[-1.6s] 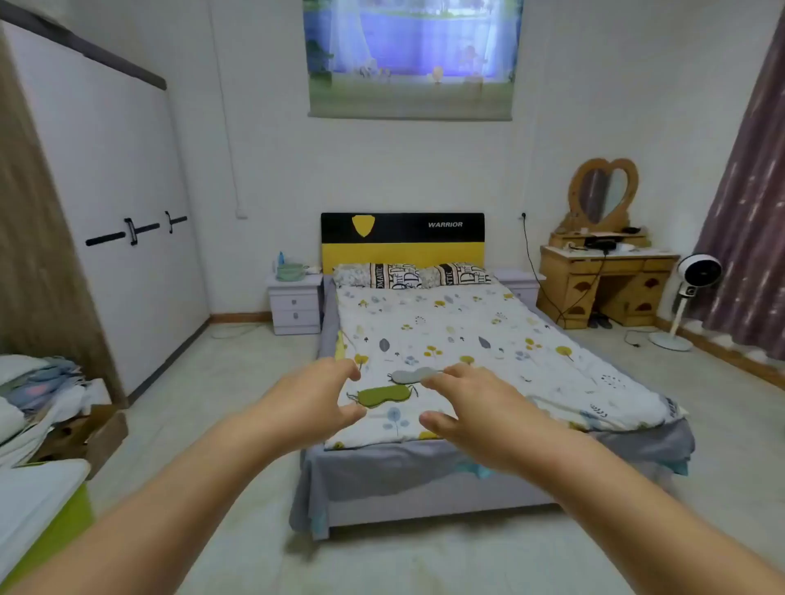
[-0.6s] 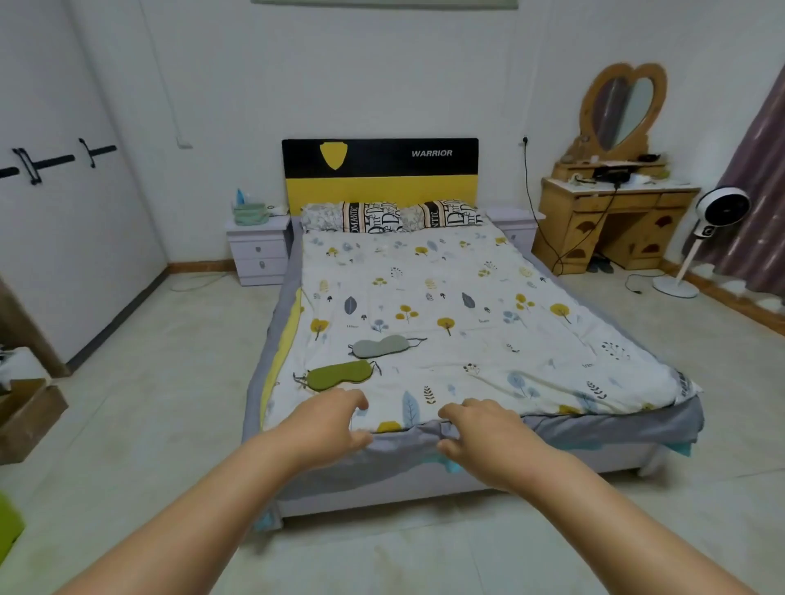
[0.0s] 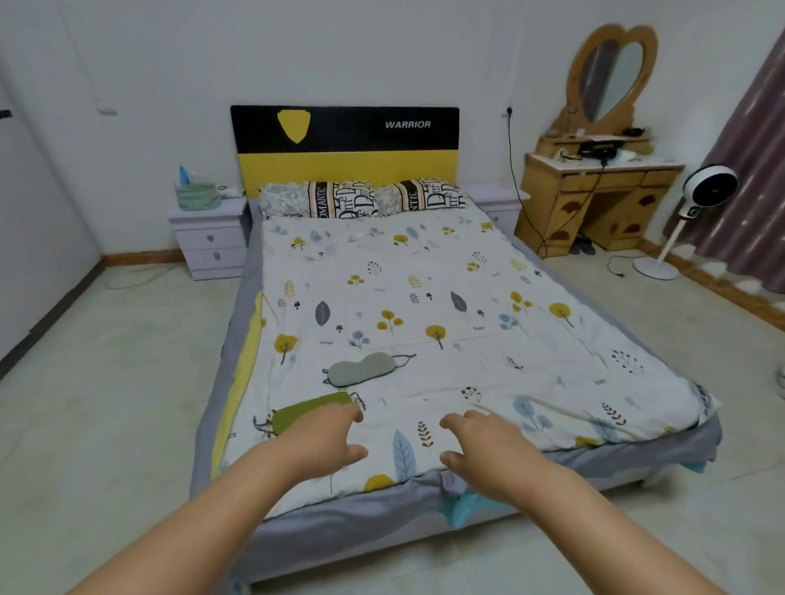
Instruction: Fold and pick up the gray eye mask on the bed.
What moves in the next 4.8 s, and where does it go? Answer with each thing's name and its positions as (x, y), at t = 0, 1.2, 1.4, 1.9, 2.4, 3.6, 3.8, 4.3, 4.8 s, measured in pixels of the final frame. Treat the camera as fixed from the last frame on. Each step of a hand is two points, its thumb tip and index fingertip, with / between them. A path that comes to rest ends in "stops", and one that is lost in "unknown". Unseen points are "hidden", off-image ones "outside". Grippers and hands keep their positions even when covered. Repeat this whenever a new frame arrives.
gray eye mask with pink lining: (362, 369) (362, 369) (362, 369) (363, 368) (364, 377) (381, 354) (384, 360) (392, 362) (397, 366)
left hand: (366, 442)/(364, 410) (365, 351)/(361, 349) (361, 354)/(359, 355) (357, 365)/(352, 358) (343, 368)/(337, 365) (373, 355)/(373, 363) (373, 357)/(373, 360) (389, 359)/(383, 349) (384, 358)/(379, 366)
right hand: (441, 446)/(443, 422) (409, 331)/(404, 330) (400, 339)/(395, 340) (385, 358)/(379, 350) (383, 363)/(380, 356) (383, 355)/(375, 355) (394, 348)/(397, 349) (391, 362)/(396, 347) (402, 358)/(407, 359)

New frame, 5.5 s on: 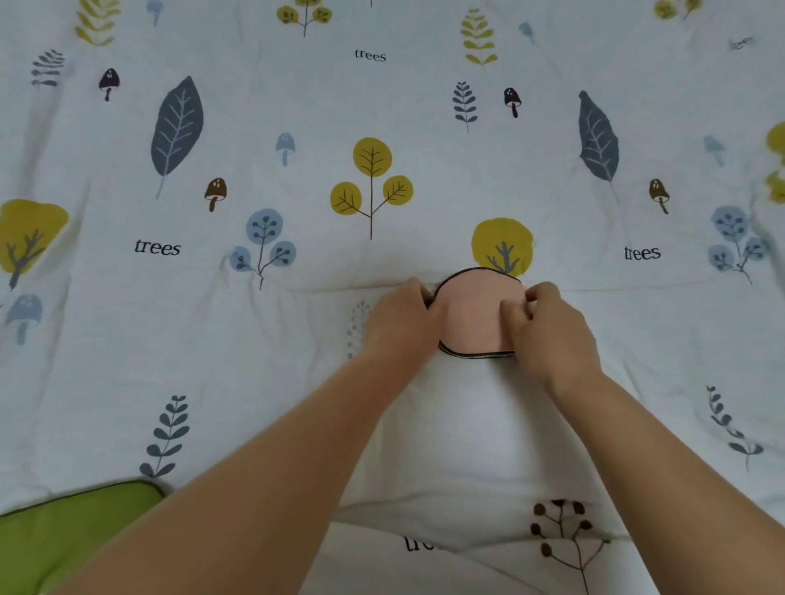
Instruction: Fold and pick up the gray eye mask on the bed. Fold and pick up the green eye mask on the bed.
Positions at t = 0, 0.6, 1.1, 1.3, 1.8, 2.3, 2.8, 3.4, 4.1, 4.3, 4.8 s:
green eye mask with beige lining: (61, 530) (61, 530) (128, 522) (156, 481) (298, 383) (223, 404) (265, 406) (286, 404) (388, 350) (453, 325) (479, 314)
left hand: (440, 292)/(429, 298) (249, 379)/(253, 381) (60, 525)/(91, 500) (116, 474)/(129, 460) (172, 398)/(167, 398) (179, 362)/(186, 373) (199, 392)/(208, 379) (237, 378)/(247, 376) (350, 330)/(342, 323) (422, 305)/(412, 301) (451, 290)/(445, 294)
right hand: (511, 299)/(521, 303) (290, 402)/(305, 376) (123, 509)/(162, 457) (170, 465)/(173, 464) (356, 356)/(371, 332) (196, 441)/(205, 372) (279, 389)/(299, 344) (291, 366)/(298, 386) (405, 315)/(423, 329) (478, 289)/(488, 291) (498, 283)/(515, 290)

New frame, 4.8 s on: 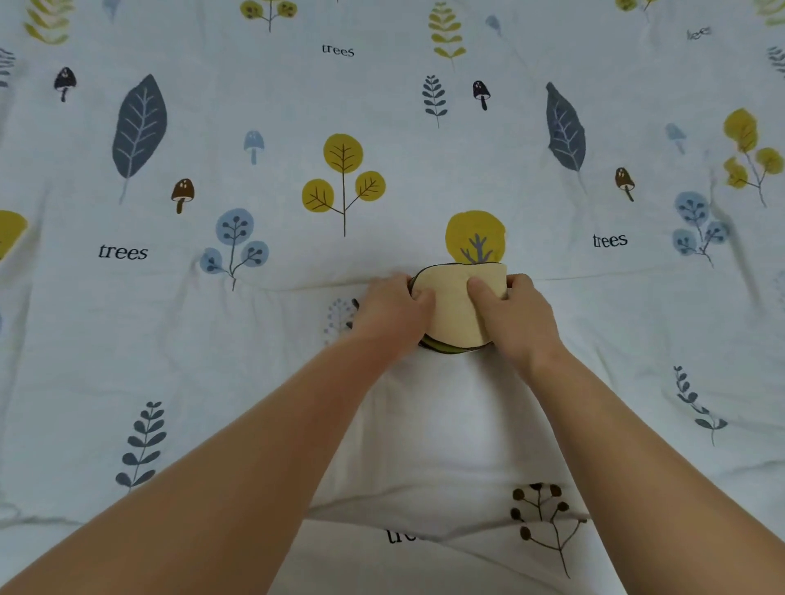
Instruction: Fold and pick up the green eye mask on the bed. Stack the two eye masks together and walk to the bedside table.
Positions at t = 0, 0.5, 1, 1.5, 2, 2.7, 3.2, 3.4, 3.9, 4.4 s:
green eye mask with beige lining: (455, 307) (424, 343) (253, 427) hidden hidden hidden hidden hidden hidden hidden
left hand: (425, 284)/(421, 288) (380, 317)/(387, 317) (58, 354)/(161, 305) unknown
right hand: (471, 275)/(489, 281) (423, 311)/(435, 312) (247, 303)/(314, 292) unknown

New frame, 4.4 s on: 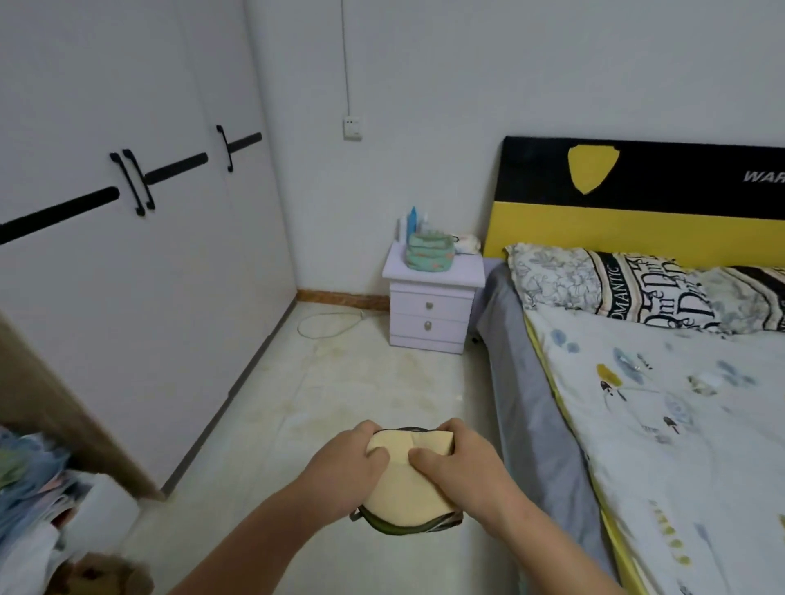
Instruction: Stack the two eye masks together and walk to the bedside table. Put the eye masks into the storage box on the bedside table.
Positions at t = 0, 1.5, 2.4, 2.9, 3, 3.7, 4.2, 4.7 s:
green eye mask with beige lining: (405, 481) (440, 209) (433, 201) (435, 219) (434, 223) (430, 256) (430, 258) (432, 234)
left hand: (376, 440)/(384, 428) (429, 202)/(432, 207) (428, 195)/(431, 200) (430, 215)/(432, 218) (428, 220)/(430, 223) (424, 252)/(425, 254) (424, 252)/(424, 256) (426, 229)/(427, 231)
right hand: (411, 445)/(426, 433) (442, 204)/(448, 206) (436, 198)/(441, 201) (437, 216)/(440, 218) (436, 219)/(439, 222) (431, 253)/(433, 256) (432, 256)/(435, 259) (435, 233)/(435, 236)

